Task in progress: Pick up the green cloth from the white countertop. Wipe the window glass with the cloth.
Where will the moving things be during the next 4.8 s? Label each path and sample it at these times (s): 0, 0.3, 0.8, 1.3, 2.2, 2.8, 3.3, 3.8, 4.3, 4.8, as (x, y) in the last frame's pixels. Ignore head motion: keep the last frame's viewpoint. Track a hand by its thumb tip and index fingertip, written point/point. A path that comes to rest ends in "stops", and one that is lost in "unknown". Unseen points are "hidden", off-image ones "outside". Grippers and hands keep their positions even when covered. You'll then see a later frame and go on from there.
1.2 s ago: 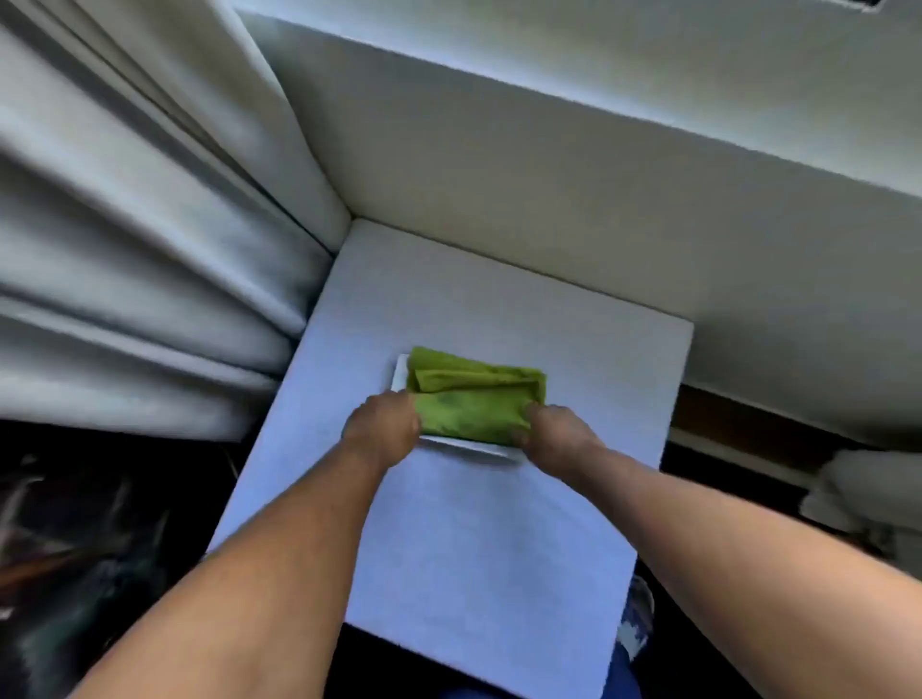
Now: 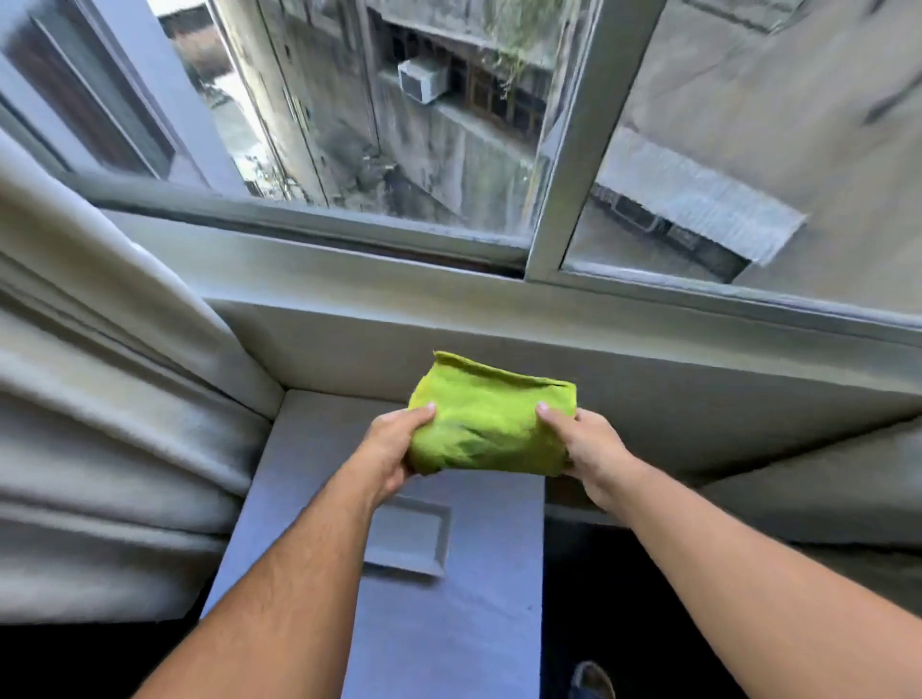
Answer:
green cloth: (490, 421) (776, 311) outside hidden hidden hidden hidden hidden hidden outside
left hand: (439, 410)/(446, 413) (724, 252)/(675, 283) outside unknown
right hand: (534, 407)/(528, 419) (869, 291)/(857, 306) unknown

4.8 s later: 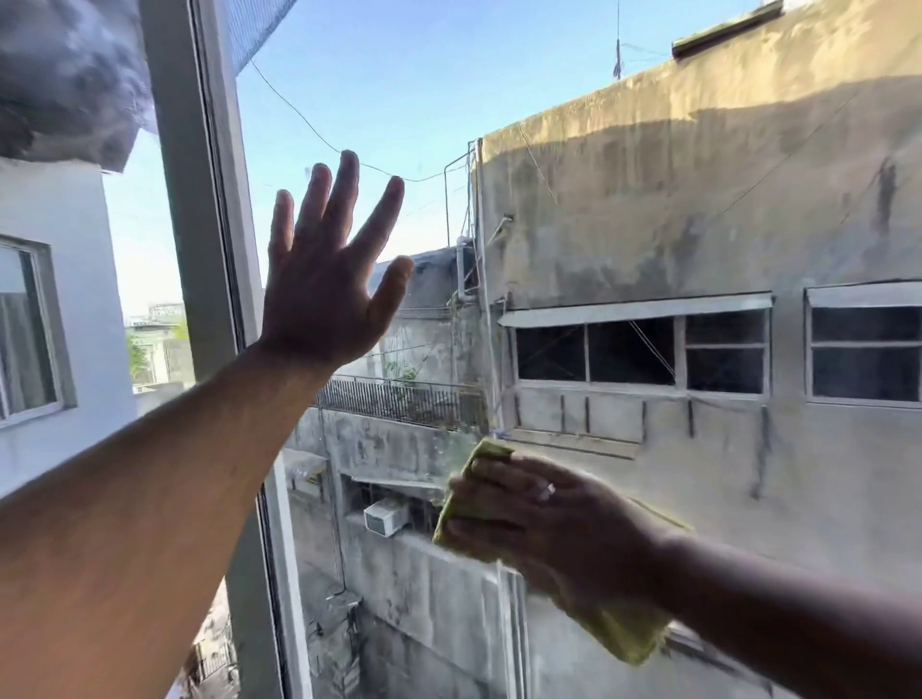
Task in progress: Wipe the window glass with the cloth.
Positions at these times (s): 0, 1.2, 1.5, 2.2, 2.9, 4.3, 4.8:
green cloth: (565, 548) (612, 516) (801, 437) (655, 440) (501, 598) (461, 556) (466, 547)
left hand: (403, 257)/(390, 180) (452, 277)/(424, 193) (590, 283)/(591, 200) (591, 280)/(589, 200) (514, 245)/(518, 174) (487, 245)/(511, 185) (454, 556)/(412, 477)
right hand: (517, 544)/(451, 515) (571, 522)/(509, 457) (766, 410)/(748, 320) (604, 428)/(599, 333) (464, 585)/(413, 562) (439, 605)/(374, 556) (482, 569)/(515, 502)

